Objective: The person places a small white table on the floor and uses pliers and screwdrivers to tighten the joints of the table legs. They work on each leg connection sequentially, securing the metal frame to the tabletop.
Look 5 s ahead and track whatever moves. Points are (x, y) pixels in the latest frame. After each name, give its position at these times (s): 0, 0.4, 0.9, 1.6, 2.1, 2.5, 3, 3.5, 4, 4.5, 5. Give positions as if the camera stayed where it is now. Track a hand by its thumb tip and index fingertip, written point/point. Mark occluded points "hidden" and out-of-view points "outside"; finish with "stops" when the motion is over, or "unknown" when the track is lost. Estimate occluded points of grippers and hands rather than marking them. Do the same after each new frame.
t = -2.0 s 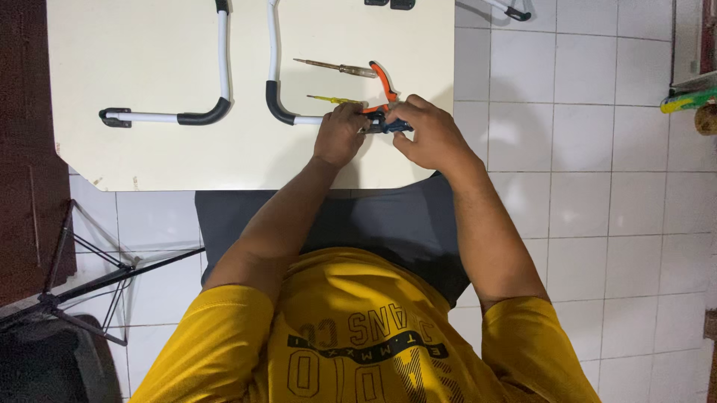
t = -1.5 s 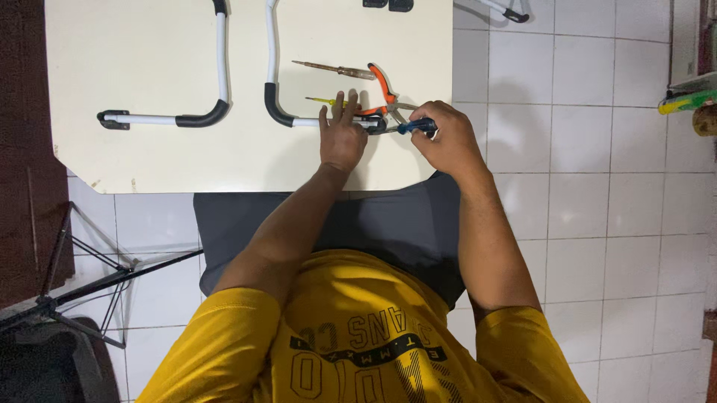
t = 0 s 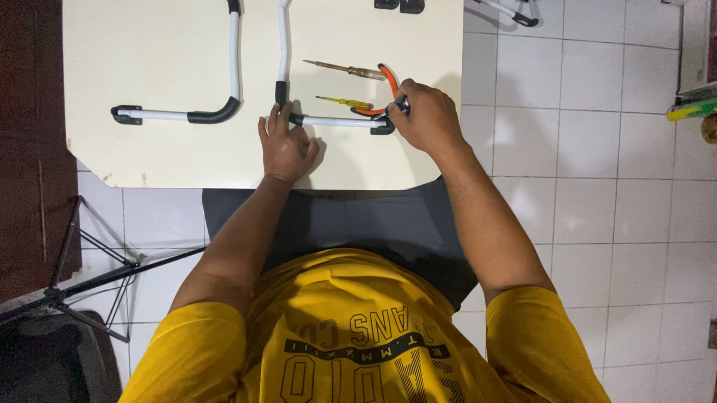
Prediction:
blue-handled screwdriver: (398, 107) (397, 102) (395, 104) (397, 108) (387, 111) (384, 112) (379, 112) (382, 108) (386, 104) (390, 100) (384, 110)
left hand: (314, 143)/(304, 145) (332, 132)/(325, 109) (330, 143)/(326, 118) (334, 144)/(328, 119) (379, 121)/(388, 104) (387, 121)/(385, 110) (383, 120)/(381, 109) (380, 122)/(383, 105) (381, 117)/(380, 101) (385, 108)/(387, 97) (382, 115)/(384, 101)
right hand: (391, 110)/(402, 103) (387, 99)/(402, 93) (378, 102)/(401, 112) (381, 104)/(404, 103) (382, 116)/(383, 88) (378, 97)/(400, 95) (381, 117)/(381, 92) (388, 107)/(389, 97) (376, 97)/(395, 95) (386, 110)/(386, 79) (389, 112)/(387, 104)

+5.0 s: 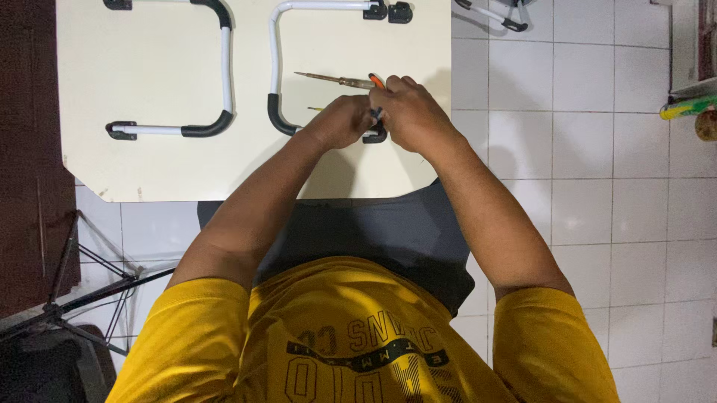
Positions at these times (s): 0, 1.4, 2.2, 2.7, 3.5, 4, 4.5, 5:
orange-handled pliers: (378, 82) (378, 82) (378, 82) (378, 82) (378, 82) (378, 82) (378, 82) (379, 102)
small yellow screwdriver: (316, 109) (316, 109) (316, 109) (316, 109) (316, 109) (316, 109) (316, 109) (337, 80)
left hand: (376, 121)/(377, 107) (379, 123)/(371, 109) (372, 123)/(370, 106) (374, 126)/(368, 111) (379, 123)/(378, 101) (378, 125)/(371, 110) (366, 120)/(372, 110) (350, 127)/(359, 112)
right hand: (383, 117)/(380, 109) (367, 107)/(388, 101) (379, 120)/(376, 85) (368, 115)/(378, 105) (382, 120)/(376, 100) (378, 123)/(378, 103) (381, 113)/(392, 101) (390, 120)/(383, 111)

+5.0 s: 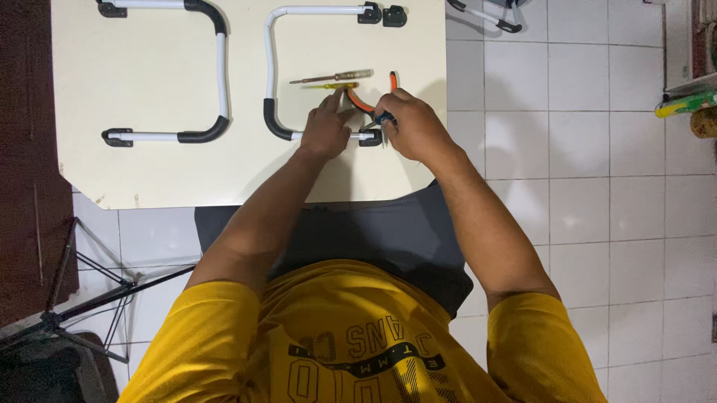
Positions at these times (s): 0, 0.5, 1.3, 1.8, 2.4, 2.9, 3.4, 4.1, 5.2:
blue-handled screwdriver: (381, 120) (389, 115) (401, 121) (405, 123) (401, 121) (387, 114) (386, 120) (387, 111) (392, 107)
left hand: (347, 132)/(356, 117) (353, 129)/(358, 124) (298, 159)/(293, 157) (309, 154)/(308, 143) (333, 148)/(330, 130) (336, 147)/(331, 128) (346, 157)/(338, 124) stops
right hand: (386, 125)/(379, 116) (393, 121)/(389, 111) (408, 126)/(407, 113) (406, 125)/(412, 107) (386, 122)/(403, 114) (376, 109)/(392, 110) (385, 100)/(405, 99) (380, 109)/(386, 97) (385, 106)/(388, 72)

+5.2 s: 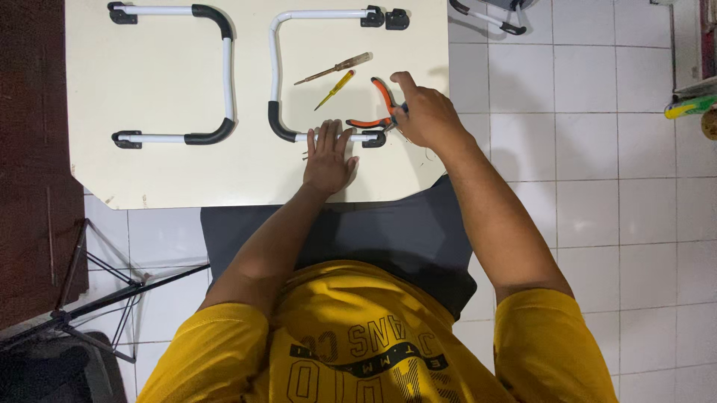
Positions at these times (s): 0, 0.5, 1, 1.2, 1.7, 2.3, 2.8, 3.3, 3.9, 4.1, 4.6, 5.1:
right hand: (394, 111)/(398, 78) (387, 111)/(392, 92) (392, 109)/(396, 90) (399, 98)/(419, 92) (393, 102)/(406, 101) (390, 111)/(395, 91) (393, 114)/(402, 90) (394, 107)/(416, 91) (387, 113)/(393, 101) (391, 107)/(412, 102) (393, 106)/(411, 108) (395, 111)/(403, 96)

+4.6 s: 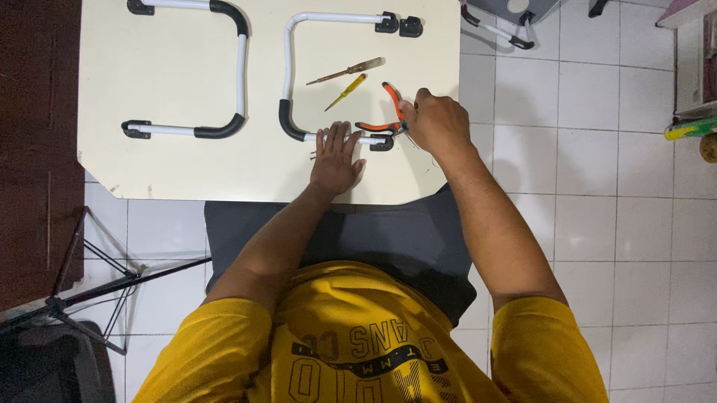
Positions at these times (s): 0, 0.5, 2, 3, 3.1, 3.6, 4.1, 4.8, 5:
blue-handled screwdriver: (409, 118) (411, 118) (431, 119) (444, 102) (444, 76) (424, 23) (422, 17) (422, 9) (417, 8)
left hand: (363, 161)/(358, 131) (362, 161)/(357, 131) (375, 142)/(381, 128) (316, 141)/(315, 120) (323, 137)/(320, 111) (359, 137)/(327, 92) stops
right hand: (404, 110)/(421, 113) (406, 115)/(414, 101) (439, 112)/(442, 109) (446, 103)/(450, 97) (445, 78)/(453, 73) (426, 17)/(436, 16) (426, 4)/outside outside outside

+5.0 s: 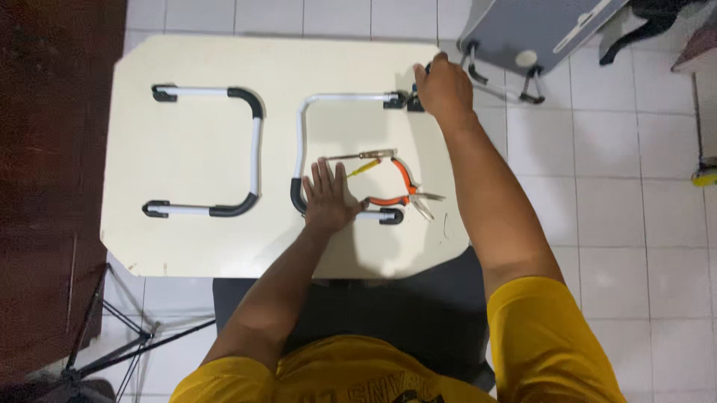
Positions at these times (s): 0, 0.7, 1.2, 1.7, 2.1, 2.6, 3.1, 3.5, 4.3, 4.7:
blue-handled screwdriver: (417, 85) (413, 95) (415, 95) (417, 93) (418, 94) (417, 94) (416, 99) (415, 100) (415, 100) (424, 84)
left hand: (369, 203)/(337, 163) (368, 203)/(336, 163) (368, 202)/(337, 162) (368, 201)/(337, 161) (368, 202)/(338, 160) (371, 200)/(339, 157) (374, 156)/(362, 117) (404, 109)/(414, 95) (363, 176)/(347, 143) (359, 187)/(341, 157)
right hand: (415, 66)/(437, 68) (419, 83)/(423, 78) (418, 89)/(420, 79) (422, 83)/(425, 70) (420, 91)/(429, 73) (421, 82)/(433, 69) (418, 82)/(426, 77) (409, 96)/(414, 75) (415, 73)/(436, 76) (424, 80)/(438, 60)

